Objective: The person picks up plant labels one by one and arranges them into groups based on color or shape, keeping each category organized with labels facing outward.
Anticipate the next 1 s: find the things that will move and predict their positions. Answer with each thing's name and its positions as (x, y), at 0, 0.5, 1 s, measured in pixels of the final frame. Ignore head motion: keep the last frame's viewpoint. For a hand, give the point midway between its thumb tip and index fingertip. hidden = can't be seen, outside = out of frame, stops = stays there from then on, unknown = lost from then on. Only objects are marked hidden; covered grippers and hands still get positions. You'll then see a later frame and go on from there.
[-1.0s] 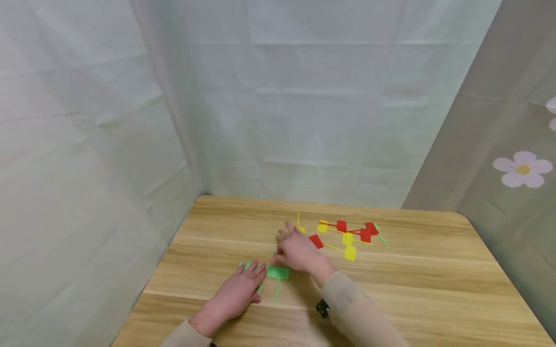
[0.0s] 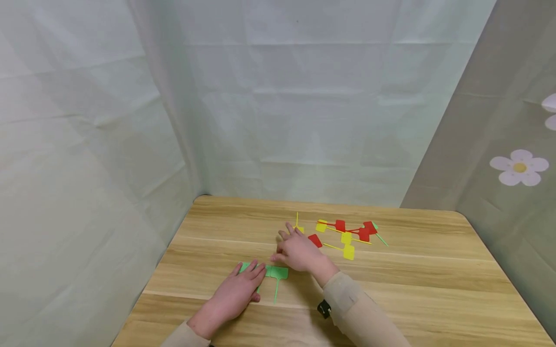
left hand: (253, 287) (254, 286) (269, 288)
right hand: (265, 259) (266, 259) (286, 254)

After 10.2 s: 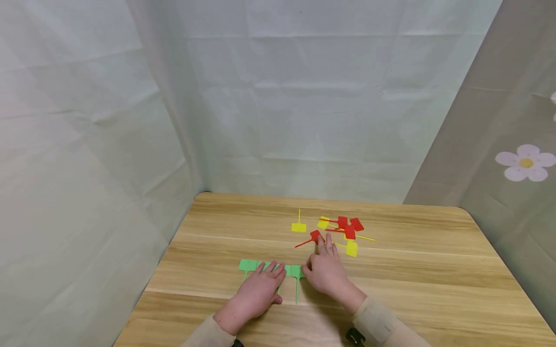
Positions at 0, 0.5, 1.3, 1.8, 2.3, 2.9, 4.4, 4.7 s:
left hand: (274, 288) (274, 288) (274, 288) (275, 287) (276, 287) (284, 286) (291, 290) (292, 290)
right hand: (297, 271) (297, 272) (297, 271) (295, 268) (295, 266) (305, 263) (318, 259) (317, 248)

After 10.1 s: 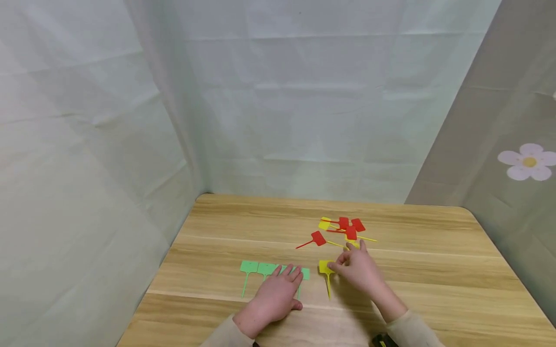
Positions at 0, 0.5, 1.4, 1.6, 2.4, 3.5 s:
yellow plant label: (326, 267) (324, 277) (318, 274) stops

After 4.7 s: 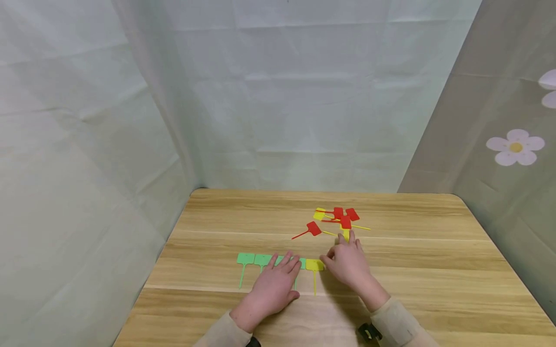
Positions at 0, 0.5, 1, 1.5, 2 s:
left hand: (291, 280) (305, 280) stops
right hand: (316, 262) (326, 254) (332, 252) (333, 252) (322, 226)

